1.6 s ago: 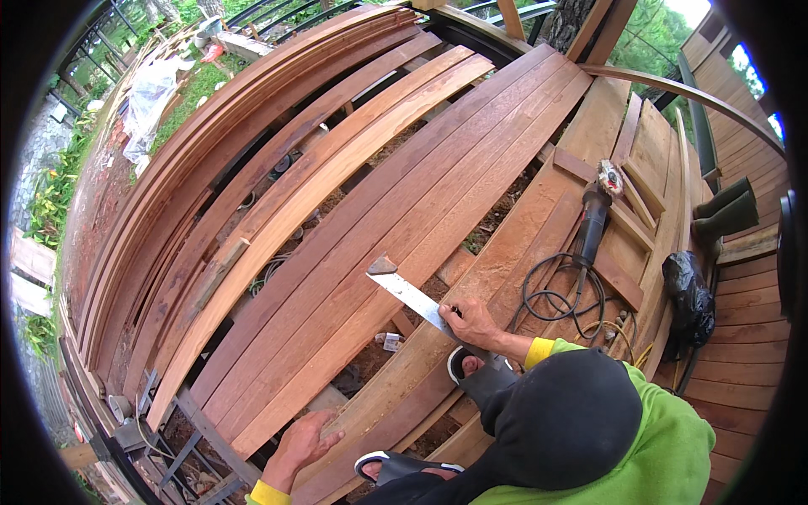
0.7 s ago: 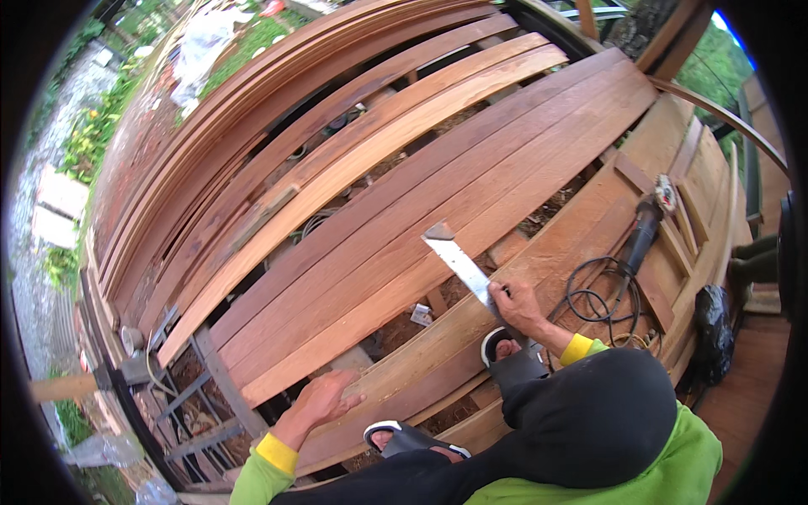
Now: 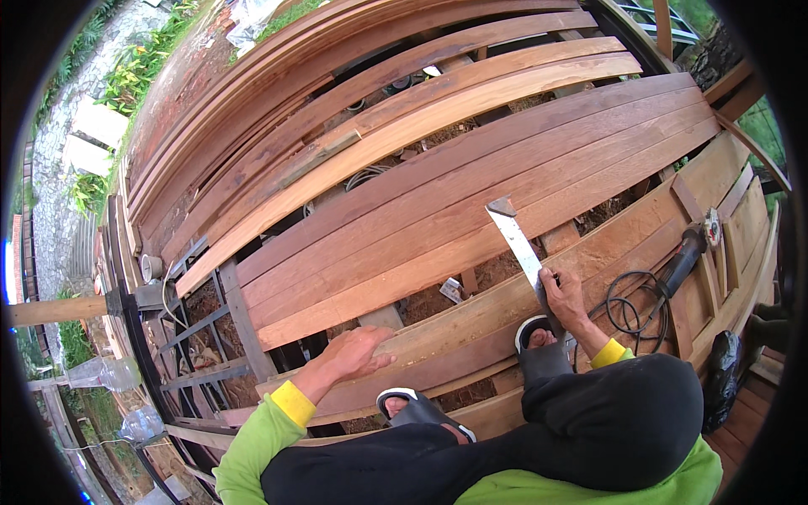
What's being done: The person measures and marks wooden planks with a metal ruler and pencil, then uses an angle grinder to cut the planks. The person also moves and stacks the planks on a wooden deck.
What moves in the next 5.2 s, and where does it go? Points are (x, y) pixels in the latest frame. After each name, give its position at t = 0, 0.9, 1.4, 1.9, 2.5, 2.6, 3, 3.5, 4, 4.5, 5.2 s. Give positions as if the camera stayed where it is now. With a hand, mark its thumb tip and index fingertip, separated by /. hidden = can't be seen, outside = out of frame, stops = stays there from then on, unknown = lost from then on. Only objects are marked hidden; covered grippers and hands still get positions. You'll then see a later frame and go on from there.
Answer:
metal try-square ruler: (519, 246) (518, 247) (517, 248) (563, 267) (659, 427) (648, 439) (620, 449) (627, 443) (629, 440) (635, 438) hidden
small dark pencil: (557, 279) (556, 280) (554, 281) (587, 307) (654, 448) (641, 462) (606, 470) (603, 457) (599, 443) hidden hidden
left hand: (392, 360)/(389, 337) (393, 359)/(389, 335) (391, 360)/(387, 337) (373, 361)/(372, 343) (344, 348)/(352, 329) (344, 345)/(349, 330) (350, 345)/(352, 327) (341, 346)/(349, 326) (357, 348)/(357, 333) (367, 355)/(363, 335) (382, 384)/(376, 359)
right hand: (543, 270)/(543, 281) (542, 271)/(541, 279) (541, 272)/(541, 278) (583, 294)/(579, 303) (661, 436)/(649, 442) (648, 451)/(637, 456) (611, 461)/(607, 464) (603, 446)/(602, 448) (594, 450)/(610, 445) (601, 448)/(619, 443) (551, 245)/(545, 227)

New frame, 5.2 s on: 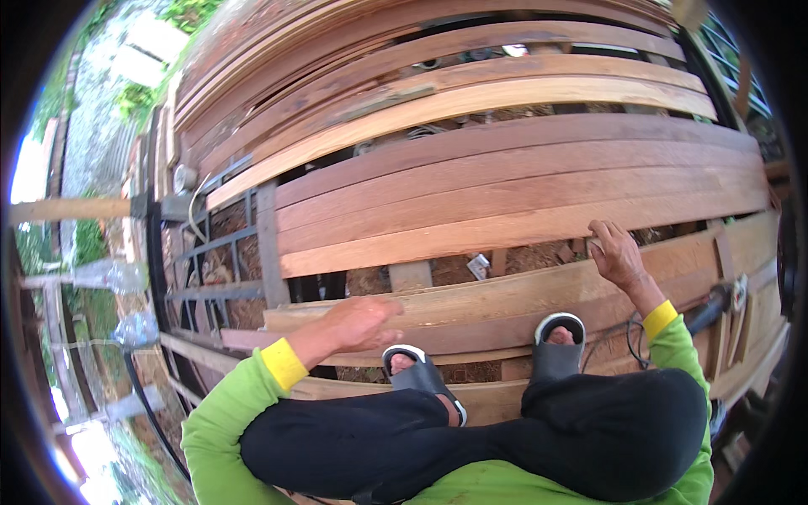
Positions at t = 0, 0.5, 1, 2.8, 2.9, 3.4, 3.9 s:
light orange-brown wooden plank: (505, 231) (481, 238) (489, 232) outside outside (413, 15) (494, 96)
left hand: (396, 339)/(397, 312) (492, 257)/(491, 266) (467, 235)/(472, 233) unknown
right hand: (592, 249)/(591, 230) (561, 242)/(540, 211) (554, 244)/(538, 212) outside unknown

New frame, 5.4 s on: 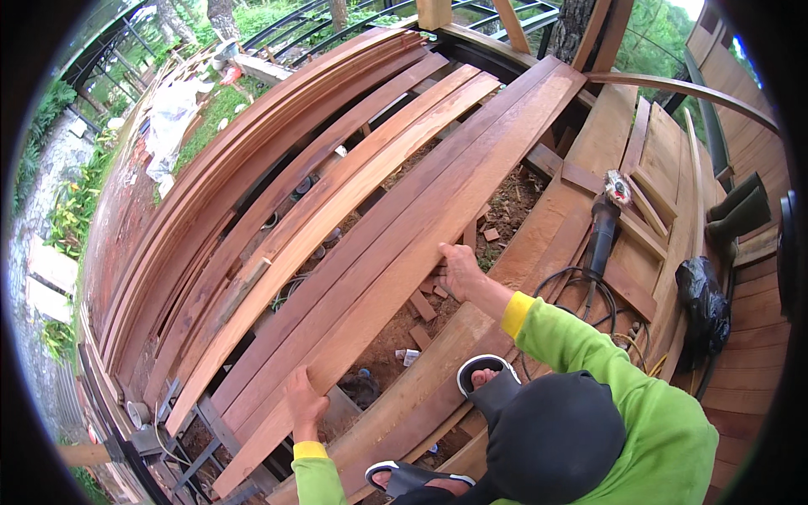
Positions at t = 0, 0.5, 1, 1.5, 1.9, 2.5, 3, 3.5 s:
light orange-brown wooden plank: (401, 278) (373, 269) (321, 231) (321, 215) (322, 228) (289, 258) stops
reddish-brown wooden plank: (376, 297) (376, 297) (376, 297) (376, 297) (376, 297) (383, 306) (390, 319) (374, 290)
left hand: (320, 394)/(308, 368) (300, 393)/(279, 363) (250, 353)/(235, 320) (248, 335)/(235, 300) (250, 330)/(240, 307) (338, 364)/(346, 368) (337, 360)/(344, 348) (286, 353)/(296, 323)
right hand: (436, 245)/(429, 249) (398, 244)/(392, 247) (357, 213)/(352, 222) (426, 268)/(425, 265) (441, 267)/(437, 269) (469, 212)/(468, 213) (497, 221)/(492, 219) (397, 292)/(388, 288)

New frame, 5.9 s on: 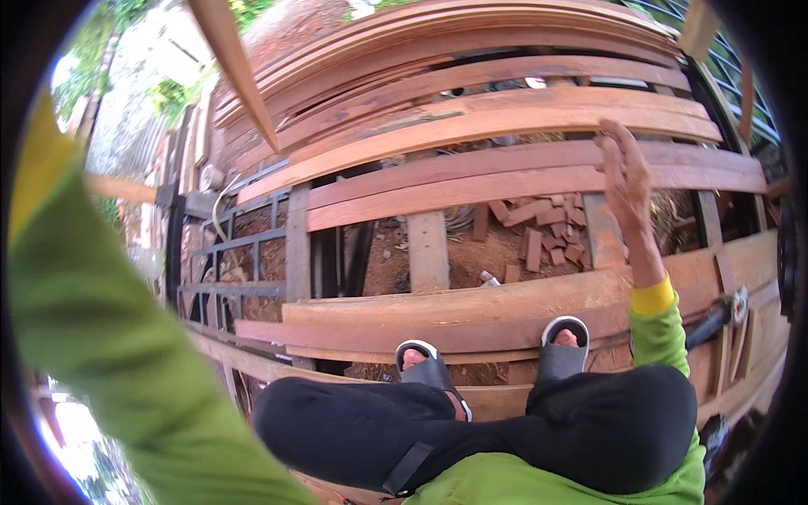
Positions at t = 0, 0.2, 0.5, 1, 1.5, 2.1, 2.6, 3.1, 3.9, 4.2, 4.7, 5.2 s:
reddish-brown wooden plank: hidden hidden (500, 208) (521, 245) (579, 249) (569, 242) (547, 246) (546, 247) (538, 247) stops
darker pinkish-brown wooden plank: (511, 184) (511, 184) (511, 184) (511, 184) (511, 184) (511, 184) (511, 184) (511, 184) (511, 184) (515, 176) (561, 176) (633, 145)
right hand: (609, 140)/(607, 120) (615, 157)/(608, 144) (580, 221)/(574, 215) (532, 277)/(531, 270) (525, 278)/(524, 276) (525, 272)/(524, 272) (536, 271)/(533, 269) (546, 268)/(545, 268) (560, 269)/(557, 266) (560, 270)/(557, 269) (560, 265)/(562, 259) (615, 168)/(623, 130)

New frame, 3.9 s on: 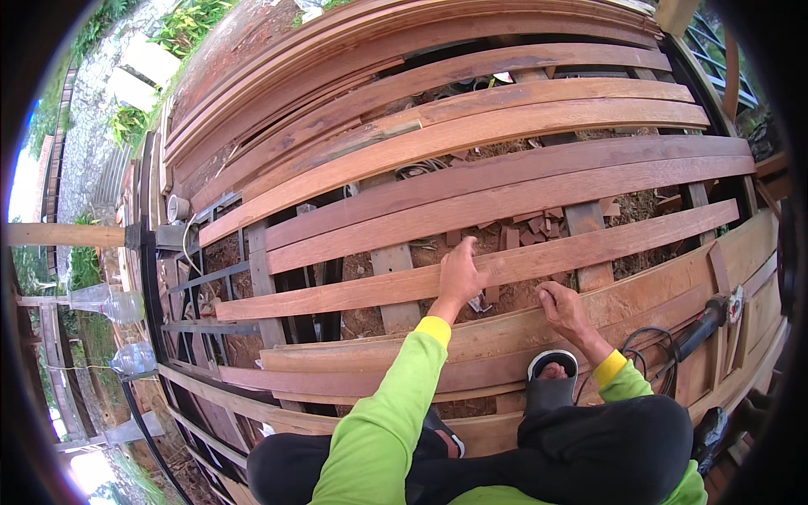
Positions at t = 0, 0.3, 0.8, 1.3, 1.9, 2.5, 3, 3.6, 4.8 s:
darker pinkish-brown wooden plank: (480, 206) (482, 205) (506, 194) (522, 163) (369, 103) (306, 173) hidden hidden (420, 138)
left hand: (497, 262)/(472, 241) (434, 224)/(444, 230) (409, 220)/(420, 214) (296, 233)/(314, 206) (271, 191)/(288, 152) (531, 212)/(561, 155) unknown
right hand: (542, 293)/(539, 289) (542, 295)/(539, 293) (543, 291)/(544, 283) (603, 186)/(613, 143) (598, 133)/(608, 102) (283, 389)/(181, 325) unknown

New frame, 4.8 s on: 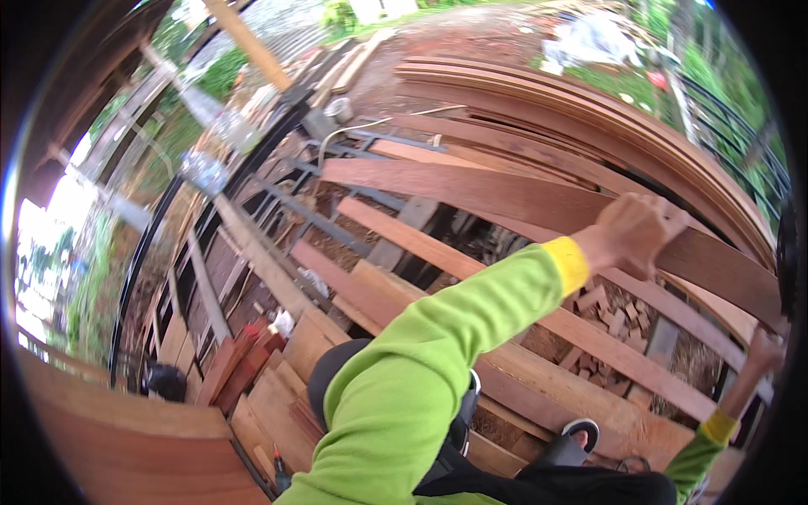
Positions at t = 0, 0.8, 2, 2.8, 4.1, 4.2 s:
reddish-brown wooden plank: (555, 322) (555, 322) (555, 322) (555, 322) (628, 344) (628, 345)
darker pinkish-brown wooden plank: (625, 230) (571, 323) (631, 315) (600, 284) stops
left hand: (648, 265)/(676, 221) (560, 299)/(585, 280) (574, 286)/(598, 263) (580, 322)/(589, 294) (554, 338)/(576, 319) (553, 336)/(575, 318)

